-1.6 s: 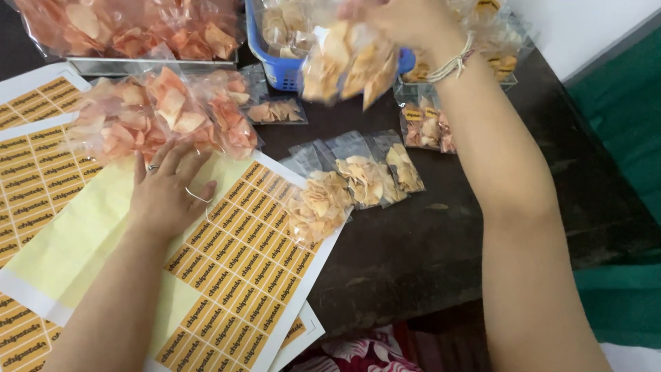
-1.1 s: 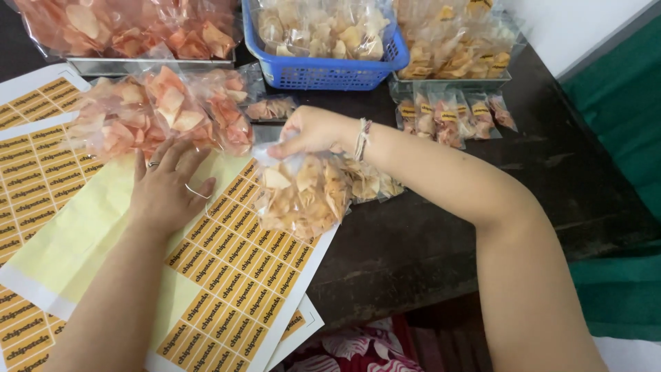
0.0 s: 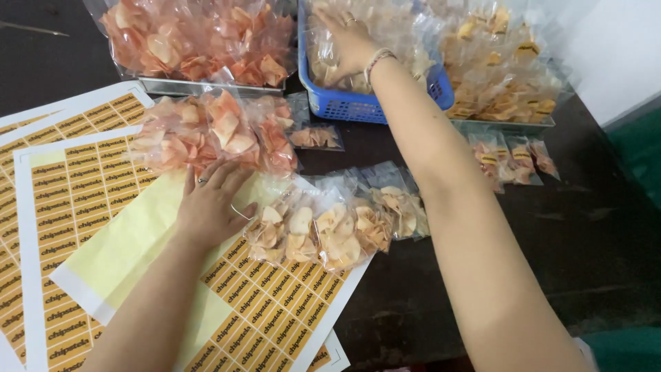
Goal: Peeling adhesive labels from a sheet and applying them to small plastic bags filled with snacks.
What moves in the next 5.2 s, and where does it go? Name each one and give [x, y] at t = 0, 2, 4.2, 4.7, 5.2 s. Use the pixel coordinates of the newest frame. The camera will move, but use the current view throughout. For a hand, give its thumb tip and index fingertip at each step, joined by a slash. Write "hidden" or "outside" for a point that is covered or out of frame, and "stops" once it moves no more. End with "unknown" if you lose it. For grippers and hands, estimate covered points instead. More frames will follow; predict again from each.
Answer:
bunch of clear bags of yellowish chips: hidden [432, 151] [439, 237] stops
small clear bag of pale chips: hidden hidden [403, 116] [347, 255] [335, 293]
left hand: [255, 207]/[252, 169] [256, 203]/[261, 177] [262, 219]/[262, 193] [332, 242]/[326, 191] [343, 248]/[347, 214]
right hand: [325, 88]/[315, 9] [433, 145]/[417, 127] [468, 86]/[457, 82] [372, 212]/[369, 202] [447, 90]/[440, 62]

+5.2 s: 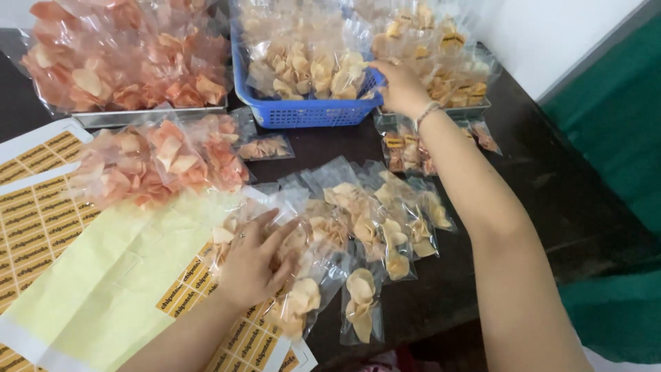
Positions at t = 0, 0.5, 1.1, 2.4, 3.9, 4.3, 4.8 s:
bunch of clear bags of pale chips: hidden [336, 76] [328, 74] [303, 65] [371, 205] [358, 216] [358, 216]
partly peeled label sheet: [150, 295] [150, 295] [150, 295] [150, 295] [150, 295] [150, 295] [158, 311]
left hand: [296, 255]/[295, 221] [293, 255]/[296, 222] [292, 256]/[294, 222] [288, 252]/[289, 217] [346, 298]/[341, 243] [353, 307]/[338, 255] outside/[242, 326]
right hand: [379, 89]/[368, 64] [353, 82]/[348, 59] [337, 61]/[331, 72] [299, 26]/[303, 31] [356, 168]/[348, 162] [362, 163]/[360, 141] [309, 264]/[299, 236]

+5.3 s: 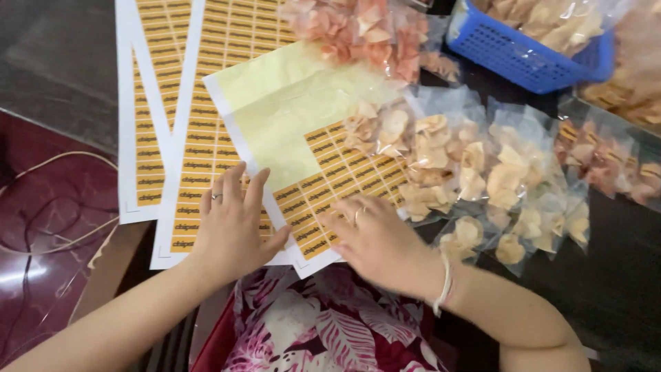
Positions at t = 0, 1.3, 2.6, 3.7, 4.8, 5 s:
yellow chipstela label: [290, 195] [290, 195] [290, 195] [305, 191] [299, 201] [299, 201]
left hand: [287, 232]/[264, 174] [288, 205]/[285, 207] [293, 211]/[286, 216] [292, 211]/[281, 215] [292, 207]/[293, 197] [289, 204]/[289, 198]
right hand: [331, 245]/[319, 220] [289, 196]/[283, 189] [301, 189]/[302, 192] [297, 188]/[297, 193] [300, 195]/[302, 194] [295, 202]/[299, 200]

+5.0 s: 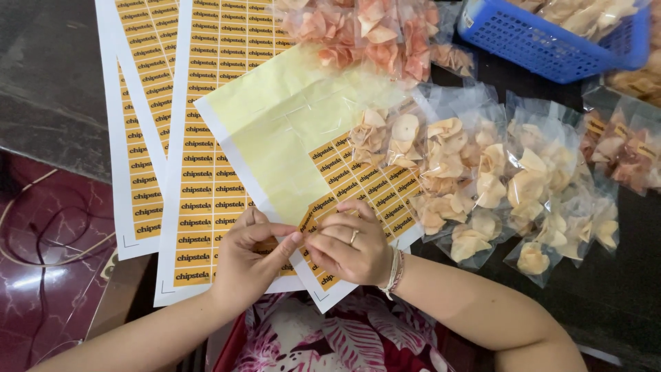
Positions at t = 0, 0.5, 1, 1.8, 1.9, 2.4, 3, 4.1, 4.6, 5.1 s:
small clear bag of pale chips: [491, 175] [491, 175] [491, 175] [491, 175] [491, 175] [497, 175] [472, 171] [471, 157] [469, 162] [467, 167]
yellow chipstela label: [308, 220] [307, 228] [334, 210] [506, 141] [502, 142] [520, 133] [507, 145] [509, 148] [511, 149] [506, 153]
left hand: [299, 237]/[299, 230] [299, 239]/[299, 231] [304, 234]/[301, 211] [472, 180]/[461, 161] [484, 170]/[465, 157] [482, 143]/[478, 149] [482, 201]/[463, 172] [484, 192]/[466, 194] [493, 206]/[470, 198] [472, 167]/[465, 166]
right hand: [306, 242]/[310, 239] [328, 221]/[326, 211] [379, 219]/[366, 220] [556, 160]/[551, 151] [553, 160]/[549, 151] [549, 168]/[566, 146] [511, 171]/[553, 151] [536, 168]/[555, 147] [512, 175]/[559, 147] [504, 181]/[555, 148]

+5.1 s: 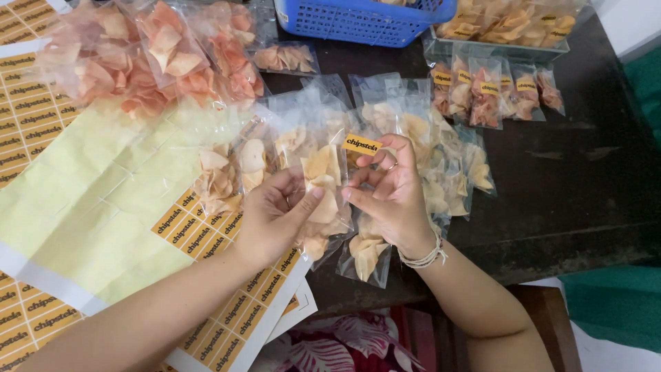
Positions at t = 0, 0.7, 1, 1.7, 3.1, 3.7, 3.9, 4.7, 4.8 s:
small clear bag of pale chips: [322, 181] [329, 189] [329, 191] [326, 196] [330, 201] [330, 200] [328, 197] stops
yellow chipstela label: [362, 146] [332, 195] [328, 197] [324, 198] [323, 200] [325, 195] [322, 192] stops
left hand: [317, 187]/[315, 184] [333, 206]/[325, 196] [332, 214]/[324, 187] [337, 201]/[332, 181] [328, 200]/[326, 186] [328, 196]/[325, 173] [322, 198]/[316, 175] [312, 186]/[318, 169] [311, 185]/[316, 170]
right hand: [347, 193]/[381, 143] [343, 189]/[344, 186] [340, 191]/[341, 189] [335, 193]/[338, 190] [335, 194]/[341, 163] [337, 184]/[338, 167] [326, 199]/[333, 165] [328, 199]/[332, 165] [343, 178]/[333, 158]

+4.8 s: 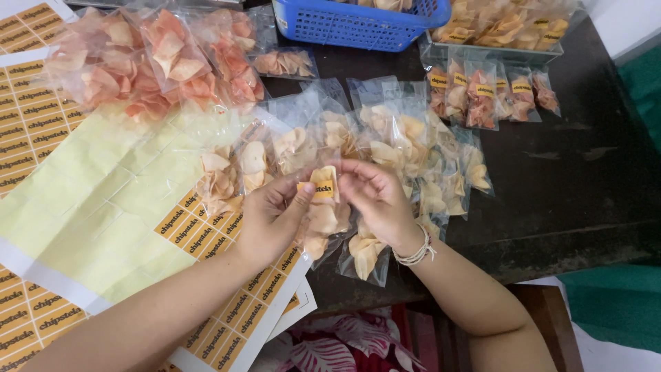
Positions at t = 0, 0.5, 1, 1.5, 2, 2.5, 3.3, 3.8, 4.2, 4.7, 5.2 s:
small clear bag of pale chips: [322, 194] [317, 189] [323, 197] [325, 202] [331, 196] [330, 191] [344, 160] [355, 158] [350, 161] [335, 170] [302, 192]
yellow chipstela label: [316, 189] [308, 182] [317, 191] [323, 197] [328, 187] [325, 182] [344, 146] [354, 148] [350, 154] [334, 161] [300, 186]
left hand: [309, 183]/[314, 169] [300, 179]/[305, 165] [295, 180]/[313, 171] [315, 188]/[320, 176] [306, 187]/[318, 179] [316, 187]/[312, 182] [311, 185]/[314, 167] [343, 224]/[347, 207] [333, 255]/[338, 229] [227, 293]/[220, 262] [154, 356]/[105, 314]
right hand: [340, 176]/[330, 157] [354, 181]/[351, 131] [347, 186]/[332, 148] [329, 191]/[326, 161] [342, 178]/[339, 157] [333, 186]/[334, 153] [349, 187]/[370, 130] [358, 176]/[374, 135] [352, 185]/[344, 159] [335, 195]/[345, 157] [241, 252]/[232, 231]

